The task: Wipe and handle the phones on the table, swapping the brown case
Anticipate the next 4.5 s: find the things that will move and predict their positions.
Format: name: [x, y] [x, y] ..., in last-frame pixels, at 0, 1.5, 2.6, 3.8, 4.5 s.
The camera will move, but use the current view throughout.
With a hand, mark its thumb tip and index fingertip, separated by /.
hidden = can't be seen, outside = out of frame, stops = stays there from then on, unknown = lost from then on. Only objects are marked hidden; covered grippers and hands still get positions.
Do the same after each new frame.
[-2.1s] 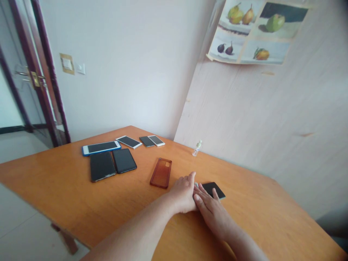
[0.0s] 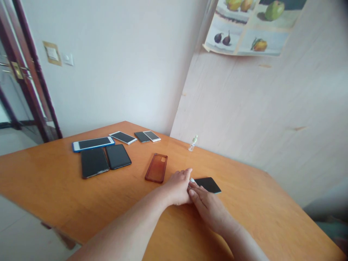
small white cleaning wipe: [193, 182] [193, 180] [196, 178] [215, 187] [199, 187]
right hand: [192, 192]/[185, 186] [193, 193]/[187, 183] [199, 187]/[195, 180] [212, 193]/[208, 194] [202, 196]/[195, 190]

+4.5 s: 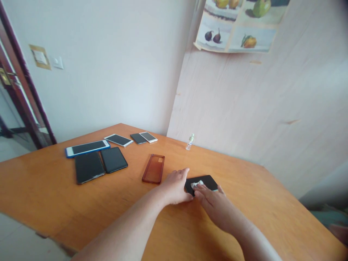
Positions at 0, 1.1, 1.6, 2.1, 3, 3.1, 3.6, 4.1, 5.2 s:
small white cleaning wipe: [197, 185] [191, 179] [191, 175] [192, 175] [193, 176] [194, 175] [217, 180] [216, 180] [199, 177]
left hand: [193, 199]/[190, 170] [190, 196]/[188, 167] [189, 194]/[186, 164] [188, 192]/[186, 164] [188, 192]/[187, 165] [188, 193]/[186, 165] [188, 192]/[189, 173] [188, 192]/[190, 177] [189, 193]/[188, 167]
right hand: [199, 194]/[193, 189] [196, 189]/[187, 181] [194, 184]/[186, 177] [193, 185]/[188, 175] [191, 188]/[186, 178] [195, 184]/[190, 175] [210, 186]/[208, 183] [210, 191]/[207, 187] [197, 186]/[193, 186]

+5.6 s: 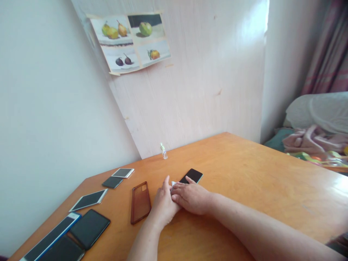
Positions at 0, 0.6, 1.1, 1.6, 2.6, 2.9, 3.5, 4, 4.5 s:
small white cleaning wipe: [174, 186] [182, 186] [185, 187] [198, 172] [195, 164] hidden hidden hidden hidden
left hand: [181, 199]/[168, 176] [181, 201]/[170, 179] [181, 201]/[178, 188] [183, 200]/[178, 187] [180, 190]/[180, 195] stops
right hand: [175, 197]/[172, 196] [184, 200]/[184, 200] [189, 205]/[187, 201] [202, 174]/[199, 175] [195, 164]/[193, 167] [183, 178]/[182, 183] [186, 174]/[186, 180] [181, 180]/[182, 187] [181, 179]/[183, 187]

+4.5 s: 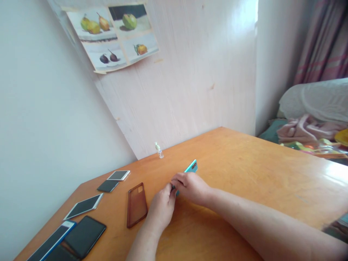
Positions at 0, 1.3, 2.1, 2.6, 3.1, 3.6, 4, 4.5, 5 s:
teal smartphone with black screen: [186, 174] [185, 179] [185, 175] [183, 178] [180, 182] [181, 182] [183, 184] stops
small white cleaning wipe: hidden hidden hidden [194, 159] [191, 171] [189, 168] [191, 170] hidden hidden
left hand: [175, 190]/[176, 194] [176, 190]/[176, 196] [175, 190]/[176, 195] [174, 188]/[175, 193] [178, 190]/[173, 184] [181, 198]/[175, 193] [183, 201]/[174, 197] [180, 199]/[172, 186] [181, 200]/[174, 186]
right hand: [176, 179]/[179, 186] [190, 159]/[192, 166] [177, 176]/[179, 182] [195, 154]/[195, 161] [189, 166]/[191, 168] [189, 167]/[189, 169] [190, 168]/[191, 170] [179, 189]/[175, 184] [182, 186]/[178, 179]

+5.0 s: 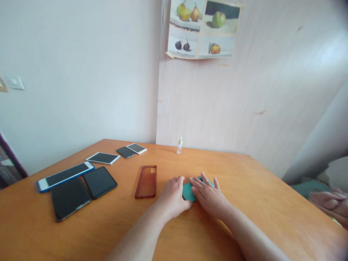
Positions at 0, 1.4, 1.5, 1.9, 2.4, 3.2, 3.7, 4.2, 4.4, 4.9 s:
small white cleaning wipe: hidden [188, 192] [189, 192] [192, 194] [191, 196] [195, 187] [197, 182] [189, 184] [191, 178] [198, 175]
left hand: [189, 201]/[186, 184] [191, 200]/[185, 192] [191, 201]/[185, 192] [191, 200]/[185, 192] [188, 201]/[184, 193] [190, 201]/[186, 194] [189, 200]/[185, 188] [188, 199]/[180, 171] [188, 200]/[180, 171] [188, 200]/[183, 175]
right hand: [195, 189]/[191, 180] [194, 200]/[188, 191] [201, 195]/[196, 188] [199, 204]/[191, 197] [197, 207]/[190, 201] [201, 195]/[196, 189] [197, 190]/[194, 184] [192, 191]/[187, 186] [193, 187]/[190, 180] [198, 184]/[196, 176]

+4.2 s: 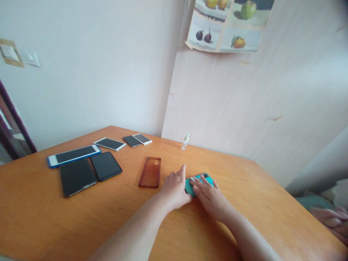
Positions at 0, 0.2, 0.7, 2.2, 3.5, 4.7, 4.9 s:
small white cleaning wipe: [192, 180] [195, 175] [202, 172] [203, 173] [195, 185] [210, 181] [197, 185]
left hand: [190, 195]/[185, 166] [190, 195]/[185, 166] [189, 195]/[187, 170] [190, 196]/[186, 169] [194, 196]/[188, 186] stops
right hand: [195, 187]/[190, 181] [196, 183]/[193, 176] [201, 181]/[199, 173] [201, 181]/[198, 174] [195, 197]/[192, 187] [206, 193]/[203, 187] [200, 195]/[193, 190]

